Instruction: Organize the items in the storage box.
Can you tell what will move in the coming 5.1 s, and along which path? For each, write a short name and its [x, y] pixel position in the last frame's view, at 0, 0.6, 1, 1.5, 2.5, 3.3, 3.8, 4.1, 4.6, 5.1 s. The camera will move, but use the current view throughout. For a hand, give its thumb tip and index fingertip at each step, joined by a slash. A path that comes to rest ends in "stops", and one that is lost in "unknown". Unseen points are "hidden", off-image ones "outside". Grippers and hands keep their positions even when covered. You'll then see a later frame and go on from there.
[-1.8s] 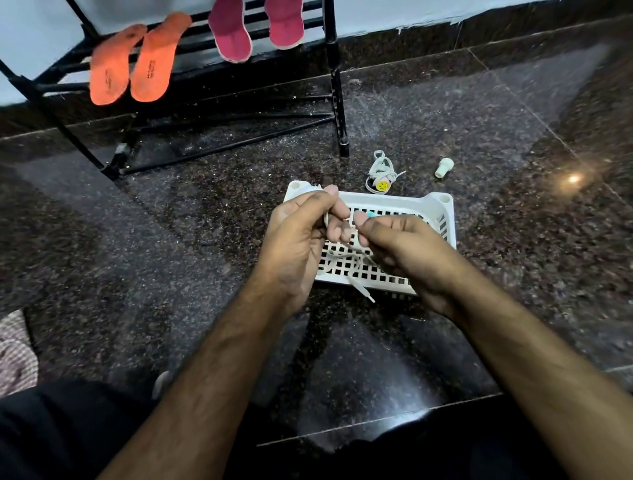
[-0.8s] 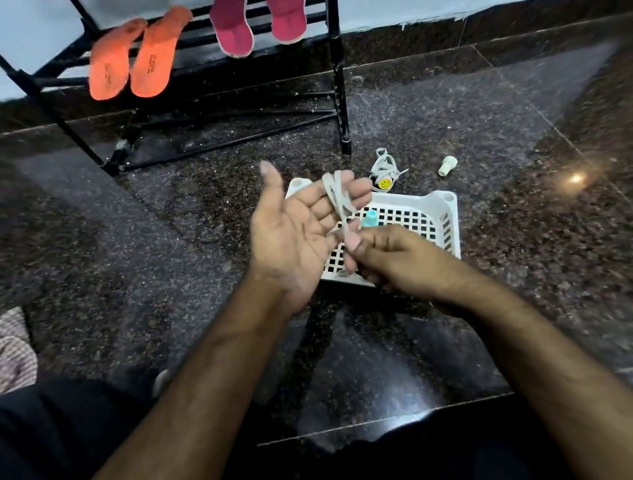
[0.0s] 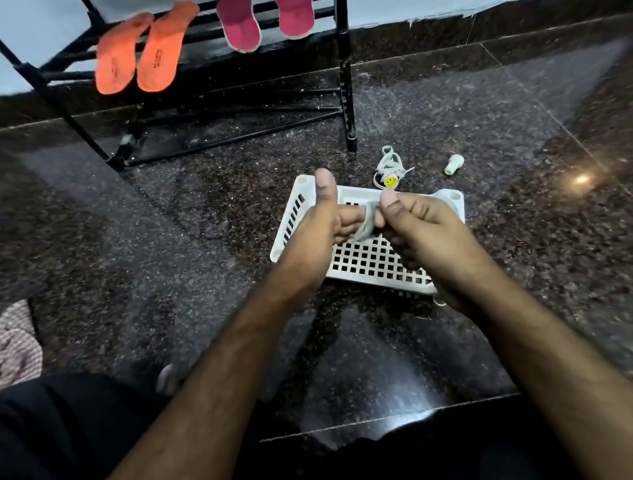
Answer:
white shoelace: [366, 222] [362, 224] [343, 209] [352, 204] [353, 209] [376, 203] [410, 240] [415, 266] [425, 263] [425, 263]
left hand: [332, 170]/[381, 223] [319, 172]/[381, 238] [331, 195]/[355, 201] [336, 205]/[360, 196] [350, 210]/[361, 204] [346, 203]/[343, 216] [405, 258]/[393, 228] [409, 272]/[398, 244] [415, 258]/[401, 230] [374, 175]/[370, 154]
right hand: [384, 189]/[381, 226] [366, 207]/[371, 230] [348, 225]/[367, 222] [355, 223]/[370, 211] [353, 228]/[362, 219] [387, 208]/[395, 211] [421, 247]/[431, 254] [427, 260]/[433, 249] [434, 219]/[435, 217] [404, 169]/[398, 162]

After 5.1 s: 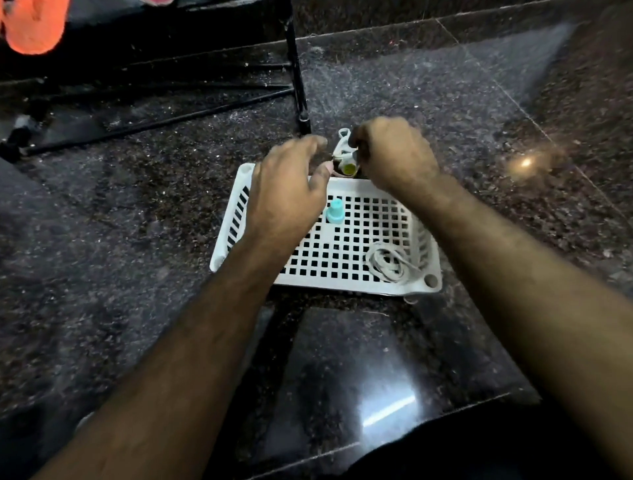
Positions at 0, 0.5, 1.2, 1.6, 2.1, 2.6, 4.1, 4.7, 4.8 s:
white shoelace: [344, 149] [343, 138] [352, 119] [300, 135] [319, 149] [300, 175] [317, 139] [357, 214] [357, 214]
left hand: [326, 161]/[321, 136] [329, 156]/[323, 125] [309, 119]/[316, 128] [254, 86]/[321, 121] [302, 113]/[351, 130] [268, 87]/[316, 116] [233, 100]/[267, 127] [365, 107]/[354, 169] [362, 115]/[337, 175]
right hand: [361, 154]/[355, 147] [350, 119]/[355, 108] [400, 125]/[405, 126] [369, 141]/[377, 164] [311, 168]/[320, 164] [320, 202]/[307, 187] [351, 130]/[346, 162] [341, 149]/[343, 148] [342, 153]/[345, 144]

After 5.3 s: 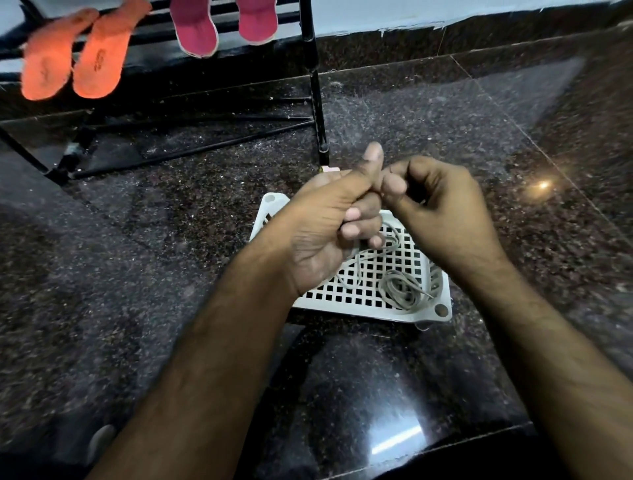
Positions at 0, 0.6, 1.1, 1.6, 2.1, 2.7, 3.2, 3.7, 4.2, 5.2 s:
white shoelace: [381, 236] [364, 236] [343, 193] [348, 198] [379, 241] [345, 204] [363, 218] [335, 166] [369, 222] [355, 203]
left hand: [375, 150]/[396, 186] [363, 155]/[375, 153] [330, 138]/[356, 140] [351, 138]/[383, 189] [377, 156]/[385, 211] [351, 146]/[361, 176] [373, 152]/[388, 232] [289, 111]/[361, 150] [346, 142]/[391, 233] [333, 123]/[384, 224]
right hand: [376, 182]/[377, 185] [364, 194]/[366, 199] [345, 199]/[332, 229] [387, 181]/[383, 212] [377, 177]/[374, 203] [366, 204]/[375, 234] [373, 187]/[381, 219] [342, 208]/[342, 229] [390, 162]/[387, 188] [385, 165]/[387, 211]

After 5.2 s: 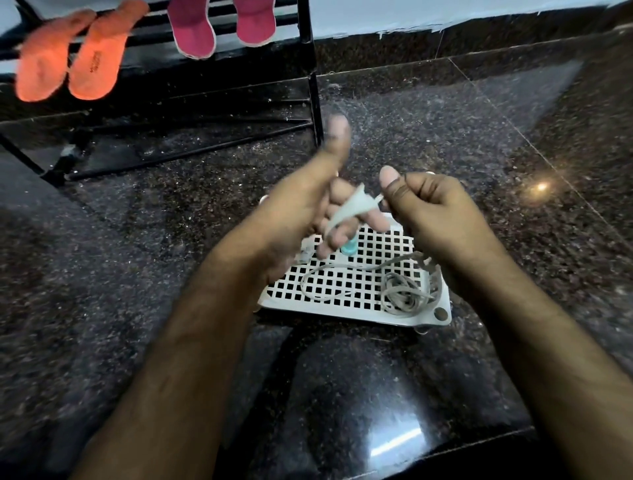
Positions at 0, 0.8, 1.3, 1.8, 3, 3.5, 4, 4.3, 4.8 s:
white shoelace: [353, 206] [343, 183] [307, 152] [322, 143] [355, 182] [355, 185] [365, 208] [368, 209] [393, 242]
left hand: [331, 125]/[383, 227] [318, 120]/[370, 198] [245, 85]/[337, 173] [244, 101]/[367, 141] [336, 133]/[344, 178] [340, 133]/[345, 181] [372, 170]/[387, 194] [372, 198]/[381, 199] [382, 213]/[369, 213]
right hand: [384, 168]/[386, 214] [374, 168]/[375, 214] [367, 170]/[363, 212] [365, 177]/[363, 218] [374, 175]/[368, 175] [364, 194]/[355, 183] [378, 205]/[375, 206] [377, 208]/[378, 212] [402, 238]/[411, 244]

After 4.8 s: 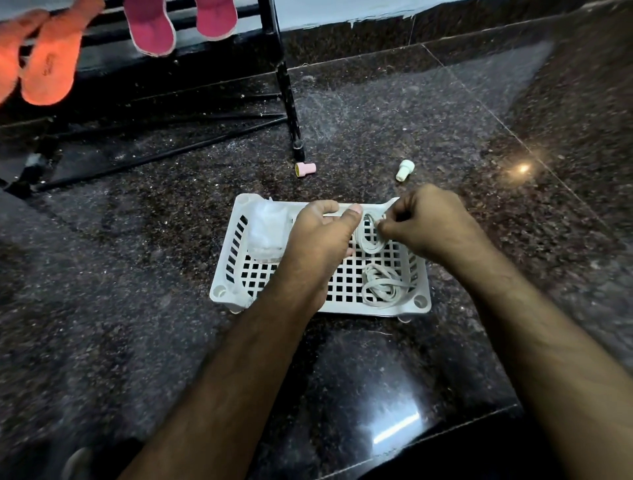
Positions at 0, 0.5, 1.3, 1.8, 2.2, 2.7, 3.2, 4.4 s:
white shoelace: [371, 233] [373, 246] stops
left hand: [356, 205]/[345, 206] [378, 222]/[357, 209] [331, 188]/[325, 177] [320, 188]/[315, 180] [310, 203]/[307, 194] [304, 293]/[299, 274] [263, 290]/[253, 267] [335, 147]/[326, 155]
right hand: [380, 228]/[389, 234] [374, 227]/[392, 212] [355, 206]/[358, 207] [349, 214]/[353, 215] [353, 235]/[355, 233] [369, 312]/[365, 294] [377, 316]/[380, 283] [405, 173]/[401, 155]

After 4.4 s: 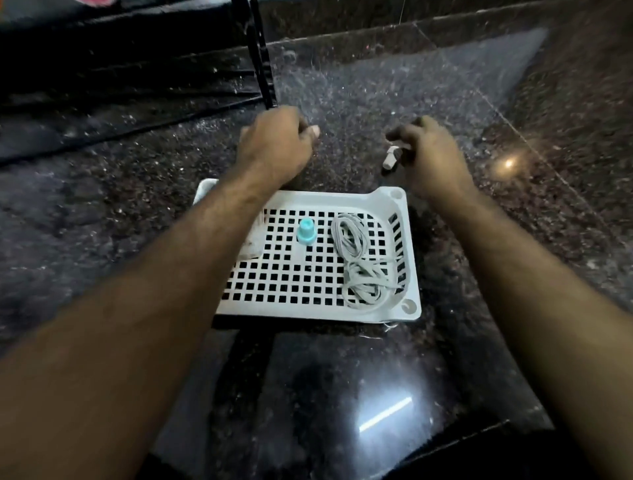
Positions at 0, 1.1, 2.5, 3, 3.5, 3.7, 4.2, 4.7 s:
pink smiley stamp: hidden [237, 297] hidden hidden [268, 383] stops
pale green stamp: [392, 158] [342, 264] [302, 295] [320, 331] stops
white plastic basket: [300, 252] [300, 252] [300, 252] [300, 252] [299, 254] [325, 244] [385, 186] [388, 91]
left hand: [314, 127]/[304, 137] [265, 268]/[262, 253] [279, 258]/[296, 236] [277, 260]/[285, 237] [222, 324]/[203, 284] [239, 322]/[235, 288] [324, 278]/[323, 222] [363, 148]/[339, 106]
right hand: [393, 159]/[388, 140] [345, 256]/[331, 229] [310, 278]/[314, 231] [345, 285]/[354, 260] [325, 358]/[337, 315] [333, 349]/[350, 308] [369, 273]/[402, 210] [370, 149]/[397, 113]

